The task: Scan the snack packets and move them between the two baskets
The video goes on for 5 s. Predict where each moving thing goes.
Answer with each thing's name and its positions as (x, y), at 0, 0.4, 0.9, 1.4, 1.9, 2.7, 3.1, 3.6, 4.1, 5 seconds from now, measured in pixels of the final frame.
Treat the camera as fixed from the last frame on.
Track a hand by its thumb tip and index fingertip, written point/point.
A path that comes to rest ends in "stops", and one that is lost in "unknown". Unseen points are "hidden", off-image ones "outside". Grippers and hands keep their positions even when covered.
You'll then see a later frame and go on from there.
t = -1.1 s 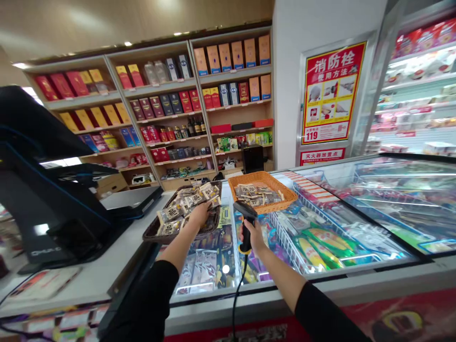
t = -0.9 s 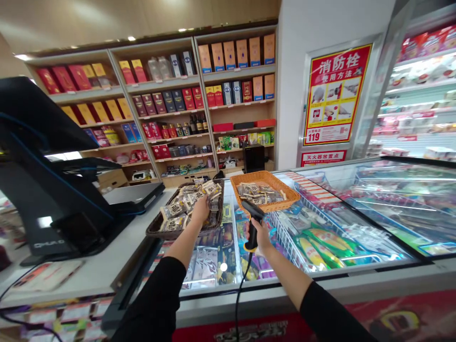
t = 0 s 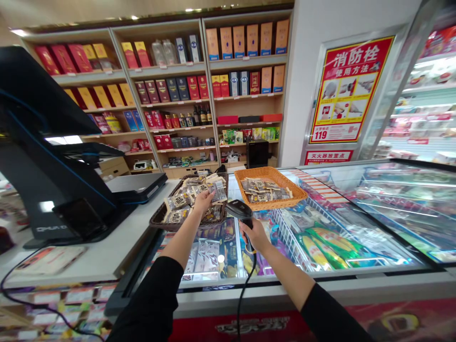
black and yellow barcode scanner: (244, 219) (248, 217) (283, 206) (278, 207) (255, 213) stops
clear and beige snack packet: hidden hidden hidden hidden hidden (200, 196) (215, 187) (213, 185) (216, 186) (220, 185)
right hand: (239, 222)/(241, 225) (244, 220)/(244, 223) (281, 205)/(280, 210) (275, 206)/(275, 211) (252, 212)/(250, 214) (253, 213)/(252, 216) (252, 214)/(251, 215) (253, 214)/(252, 216) (252, 215)/(250, 217) (249, 216)/(249, 220)

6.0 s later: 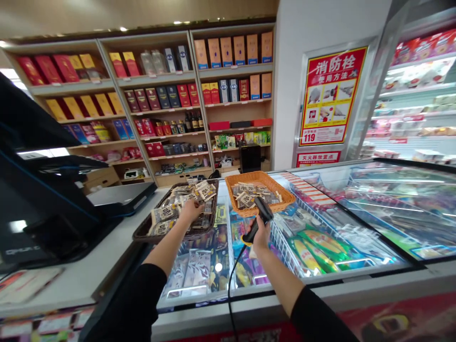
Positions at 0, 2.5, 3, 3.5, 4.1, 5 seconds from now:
black and yellow barcode scanner: hidden hidden (245, 216) (244, 216) (238, 223) (264, 213)
clear and beige snack packet: (198, 201) (249, 193) hidden hidden hidden hidden
clear and beige snack packet: hidden hidden (204, 190) (207, 195) (212, 201) (228, 191)
left hand: (204, 205)/(202, 205) (245, 197)/(248, 193) (203, 204)/(206, 194) unknown

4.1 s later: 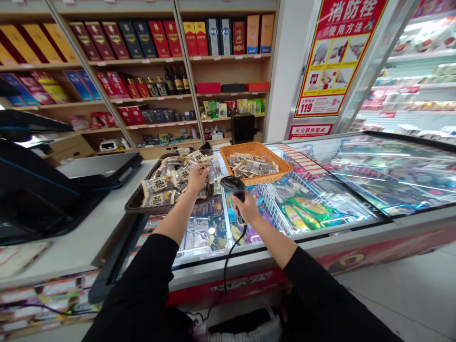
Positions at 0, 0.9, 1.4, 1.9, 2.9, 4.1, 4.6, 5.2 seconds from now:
black and yellow barcode scanner: (237, 192) (263, 182) (269, 181) (256, 184) (234, 188) (277, 183) (261, 182) (248, 187)
clear and beige snack packet: (207, 172) (224, 161) (244, 165) hidden hidden hidden hidden hidden
clear and beige snack packet: hidden hidden hidden hidden (213, 169) (258, 163) hidden hidden
left hand: (210, 168)/(209, 166) (224, 163)/(223, 159) (237, 166)/(234, 160) (189, 175)/(189, 173) (210, 168)/(211, 167) (259, 166)/(259, 165) (210, 167)/(210, 166) (200, 183)/(194, 181)
right hand: (232, 196)/(233, 201) (261, 182)/(259, 187) (267, 179)/(264, 184) (251, 186)/(250, 193) (231, 196)/(233, 197) (276, 180)/(272, 185) (258, 183)/(257, 187) (245, 189)/(246, 192)

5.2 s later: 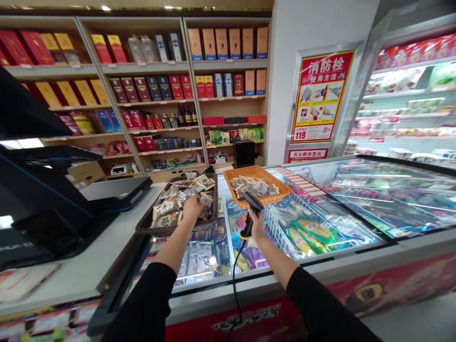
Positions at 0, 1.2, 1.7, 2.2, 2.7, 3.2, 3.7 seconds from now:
black and yellow barcode scanner: (252, 207) (240, 211) (245, 208) (285, 206) (284, 206) (283, 203) (261, 203)
clear and beige snack packet: (204, 201) (217, 191) (219, 191) (263, 183) (272, 196) (267, 185) hidden
left hand: (207, 204)/(201, 202) (217, 188)/(214, 187) (217, 188)/(215, 187) (257, 176)/(260, 174) (273, 196)/(273, 197) (264, 182)/(263, 175) (212, 197)/(207, 197)
right hand: (249, 209)/(250, 213) (236, 217)/(238, 222) (241, 211)/(243, 216) (282, 201)/(275, 205) (282, 202)/(279, 207) (282, 200)/(276, 205) (255, 203)/(255, 207)

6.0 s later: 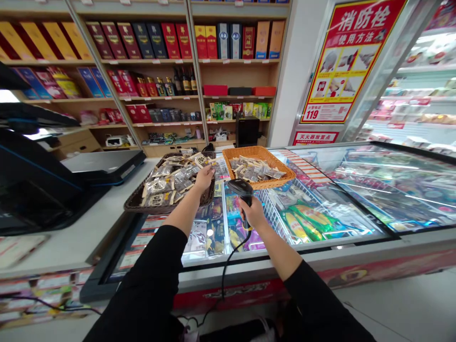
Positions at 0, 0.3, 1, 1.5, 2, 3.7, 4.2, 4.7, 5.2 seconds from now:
black and yellow barcode scanner: (243, 195) (246, 192) (275, 187) (246, 193) (244, 195) (271, 186) (267, 187) (258, 189) (248, 192)
clear and beige snack packet: (217, 170) (219, 170) (250, 167) hidden hidden hidden hidden hidden hidden
clear and beige snack packet: hidden hidden hidden (185, 172) (195, 176) (243, 170) hidden hidden hidden
clear and beige snack packet: hidden hidden hidden hidden hidden hidden hidden (183, 178) (214, 172)
left hand: (217, 169)/(218, 170) (217, 169)/(219, 170) (242, 176)/(251, 168) (185, 178)/(178, 174) (193, 183)/(191, 176) (241, 174)/(239, 171) (203, 168)/(199, 166) (183, 187)/(180, 181) (212, 168)/(209, 170)
right hand: (238, 199)/(241, 206) (241, 196)/(243, 201) (274, 185)/(270, 190) (244, 195)/(242, 196) (242, 197)/(241, 199) (271, 185)/(266, 191) (265, 186)/(262, 191) unknown

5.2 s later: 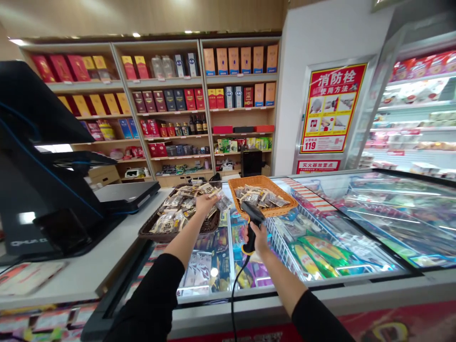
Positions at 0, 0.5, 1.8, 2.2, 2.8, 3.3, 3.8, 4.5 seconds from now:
black and yellow barcode scanner: (253, 219) (246, 222) (267, 213) (258, 219) (252, 218) stops
clear and beige snack packet: (222, 200) (224, 204) (246, 197) hidden hidden hidden hidden hidden
clear and beige snack packet: hidden hidden hidden (192, 202) (220, 194) (216, 197) (210, 192) (222, 197)
left hand: (220, 197)/(217, 199) (221, 199)/(219, 202) (230, 203)/(236, 195) (192, 210)/(194, 211) (216, 194)/(218, 200) (213, 195)/(215, 199) (214, 199)/(213, 198) (222, 202)/(217, 201)
right hand: (250, 222)/(249, 224) (243, 227)/(246, 233) (265, 212)/(264, 218) (255, 220)/(255, 222) (248, 221)/(248, 225) stops

